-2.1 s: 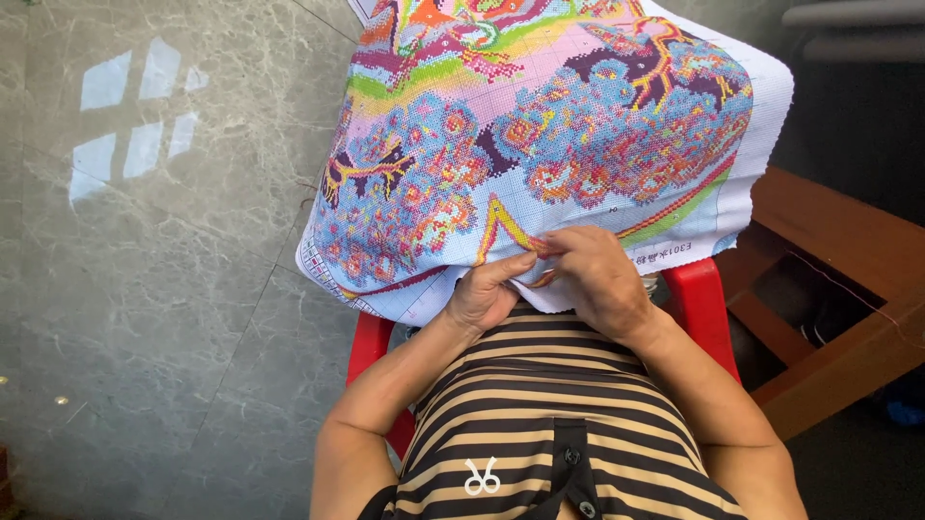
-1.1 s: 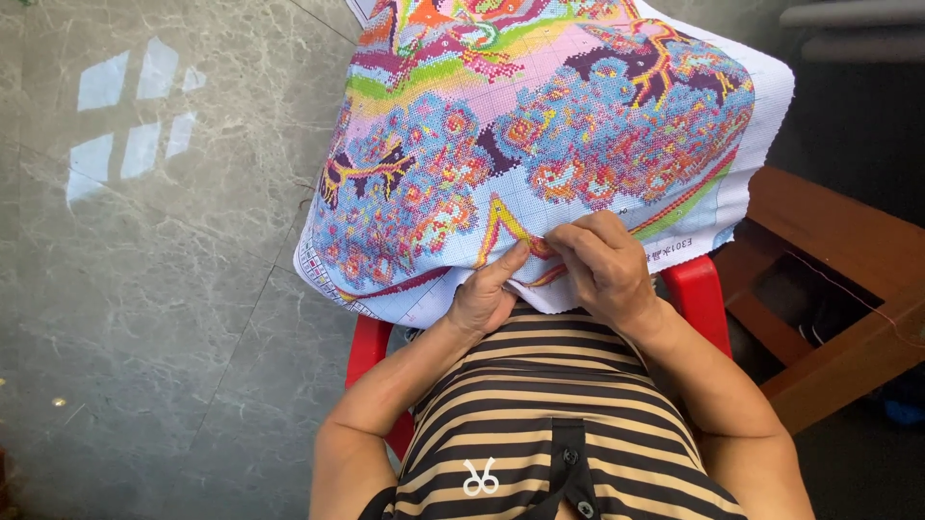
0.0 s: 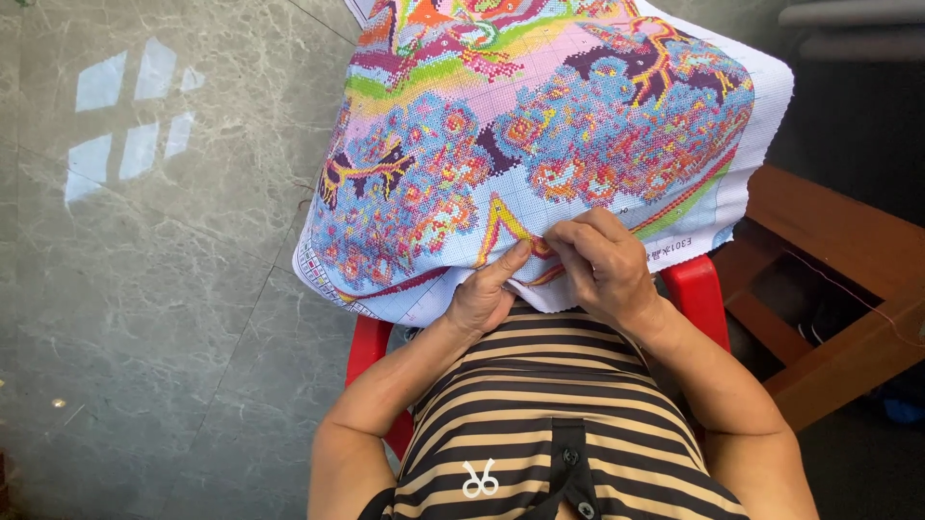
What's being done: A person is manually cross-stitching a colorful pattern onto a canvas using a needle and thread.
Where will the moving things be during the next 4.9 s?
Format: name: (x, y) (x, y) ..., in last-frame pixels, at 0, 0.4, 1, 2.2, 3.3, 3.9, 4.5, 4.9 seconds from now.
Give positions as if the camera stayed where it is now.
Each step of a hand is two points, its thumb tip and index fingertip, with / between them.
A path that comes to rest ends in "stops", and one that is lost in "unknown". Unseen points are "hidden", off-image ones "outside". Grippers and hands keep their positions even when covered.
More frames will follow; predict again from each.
right hand: (554, 235)/(546, 239) (554, 237)/(545, 242) (552, 236)/(545, 241) (553, 234)/(547, 240) (565, 217)/(559, 223) (562, 221)/(557, 226) (554, 231)/(549, 235) (549, 238)/(545, 240)

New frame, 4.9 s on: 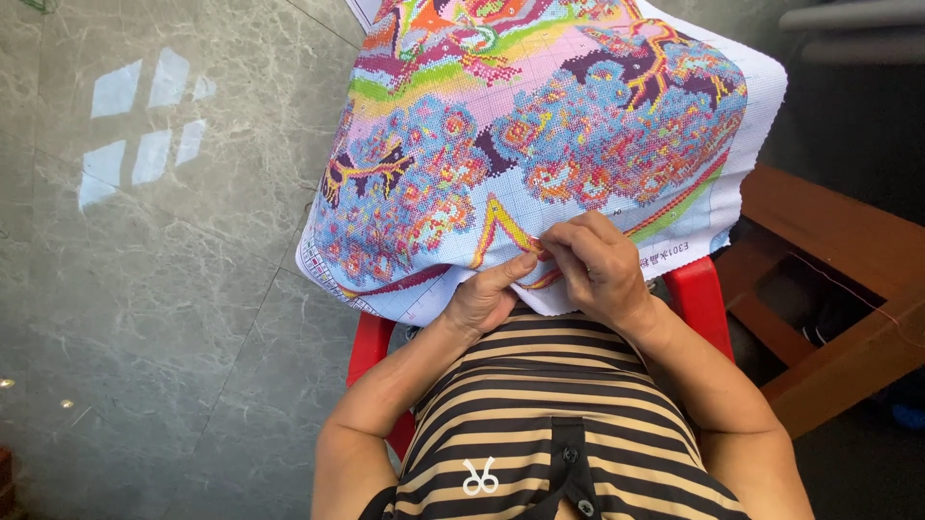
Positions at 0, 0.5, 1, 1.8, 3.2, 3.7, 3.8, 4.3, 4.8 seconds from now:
needle with pink thread: (539, 243) (539, 242) (559, 242) (542, 245) stops
left hand: (534, 258)/(544, 225) (534, 256)/(544, 225) (541, 262)/(548, 223) (541, 253)/(550, 228) (529, 249)/(546, 229) (530, 243)/(550, 225) stops
right hand: (548, 238)/(544, 241) (548, 237)/(542, 239) (575, 241)/(567, 245) (556, 244)/(549, 244) stops

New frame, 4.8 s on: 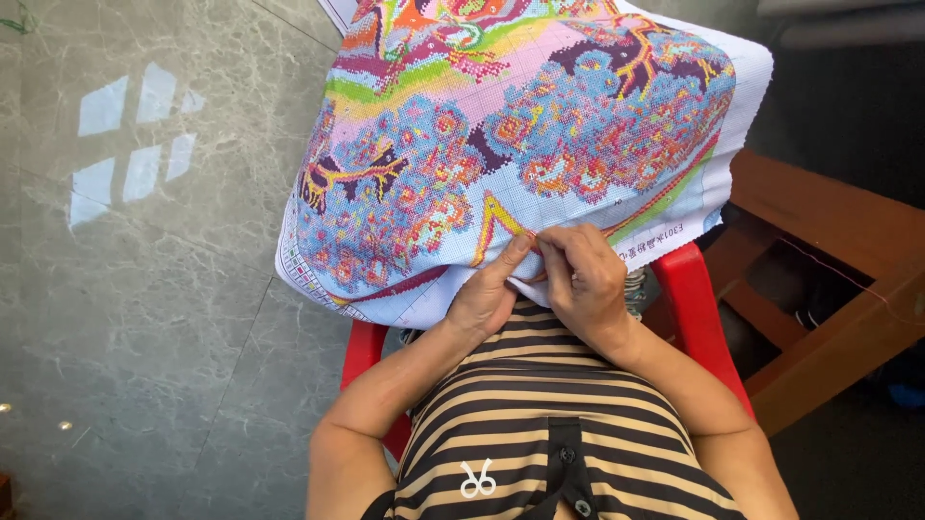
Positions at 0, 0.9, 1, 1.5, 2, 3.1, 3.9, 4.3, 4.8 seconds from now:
needle with pink thread: (535, 237) (536, 239) (535, 239) (527, 236) (519, 230) (636, 64) (693, 41) (582, 175) (533, 230)
left hand: (522, 237)/(541, 224) (528, 234)/(542, 219) (527, 237)/(540, 221) (526, 240)/(541, 227) (550, 239)/(543, 211) (530, 246)/(545, 218) (530, 242)/(541, 215) (536, 247)/(542, 213) (538, 244)/(544, 209)
right hand: (544, 238)/(537, 238) (547, 232)/(543, 238) (546, 233)/(543, 240) (535, 232)/(545, 229) (538, 225)/(522, 230) (626, 80)/(631, 102) (696, 40)/(701, 51) (593, 177)/(580, 184) (546, 232)/(537, 226)

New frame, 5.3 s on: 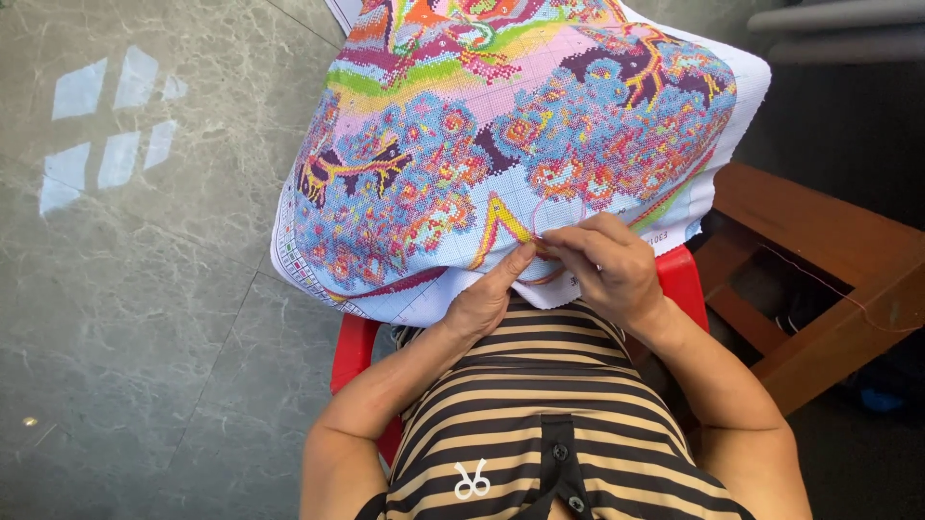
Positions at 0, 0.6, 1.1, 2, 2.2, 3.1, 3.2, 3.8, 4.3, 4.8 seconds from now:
needle with pink thread: (536, 240) (540, 240) (537, 237) (539, 239) (537, 239) (534, 240) (532, 240) (544, 243) (522, 245) (563, 355)
left hand: (542, 252)/(547, 215) (534, 246)/(544, 211) (535, 246)/(542, 210) (528, 240)/(544, 218) (529, 240)/(547, 221) (531, 242)/(543, 214) (537, 249)/(547, 221) (550, 258)/(562, 225) (532, 253)/(549, 235) (540, 248)/(560, 236)
right hand: (552, 239)/(544, 233) (557, 232)/(551, 239) (556, 232)/(547, 241) (546, 231)/(540, 234) (547, 230)/(539, 235) (541, 237)/(541, 238) (537, 236)/(539, 235) (562, 231)/(549, 239) (526, 243)/(523, 241) (613, 408)/(584, 416)

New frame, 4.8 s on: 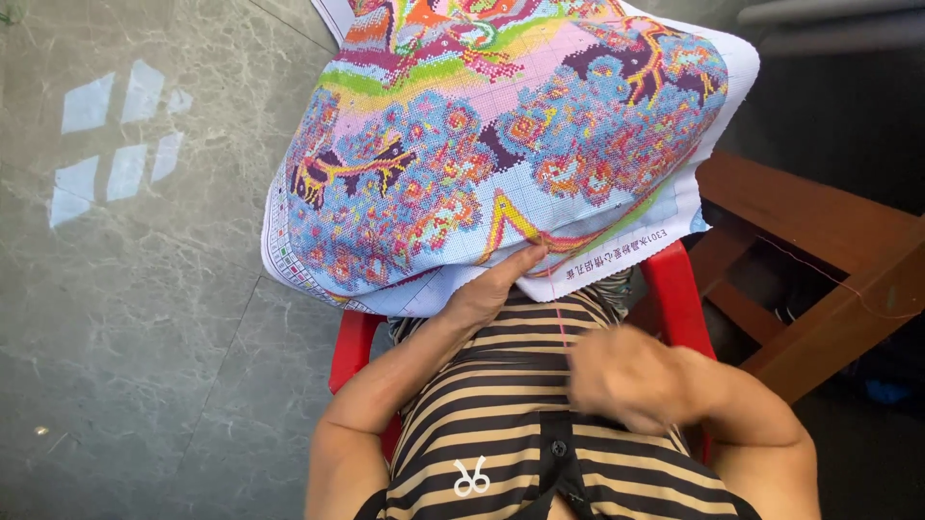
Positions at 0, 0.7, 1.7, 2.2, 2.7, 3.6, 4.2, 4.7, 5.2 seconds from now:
needle with pink thread: (567, 354) (568, 244) (543, 238) (542, 240) (545, 241) (543, 241) (542, 241) (545, 239) (525, 239)
left hand: (542, 248)/(561, 236) (521, 236)/(536, 211) (529, 233)/(530, 203) (534, 242)/(538, 210) (539, 243)/(544, 208) (535, 246)/(550, 220) (536, 251)/(551, 226) (538, 251)/(551, 223) (533, 254)/(545, 227)
right hand: (617, 406)/(588, 415) (589, 244)/(567, 252) (562, 231)/(551, 238) (562, 232)/(554, 241) (554, 230)/(551, 237) (548, 235)/(545, 237) (549, 236)/(543, 238) (561, 236)/(546, 228) (555, 239)/(530, 244)

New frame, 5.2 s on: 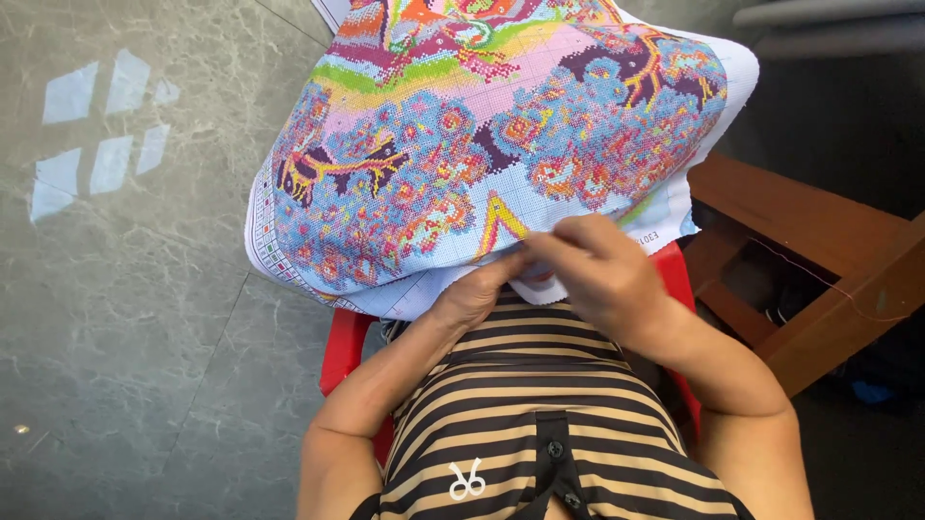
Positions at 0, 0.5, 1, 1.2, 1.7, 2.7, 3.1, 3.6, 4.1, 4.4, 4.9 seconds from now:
needle with pink thread: (523, 240) (524, 271) (568, 362) (639, 293) (543, 305) (537, 241) stops
left hand: (530, 255)/(542, 227) (534, 249)/(558, 265) (519, 242)/(534, 213) (528, 242)/(539, 212) (528, 245)/(543, 220) (532, 252)/(542, 223) (532, 249)/(541, 217) (525, 242)/(535, 210) stops
right hand: (554, 240)/(528, 246) (506, 311)/(509, 307) (620, 426)/(595, 431) (714, 320)/(712, 321) (562, 304)/(545, 311) (561, 239)/(545, 241) stops

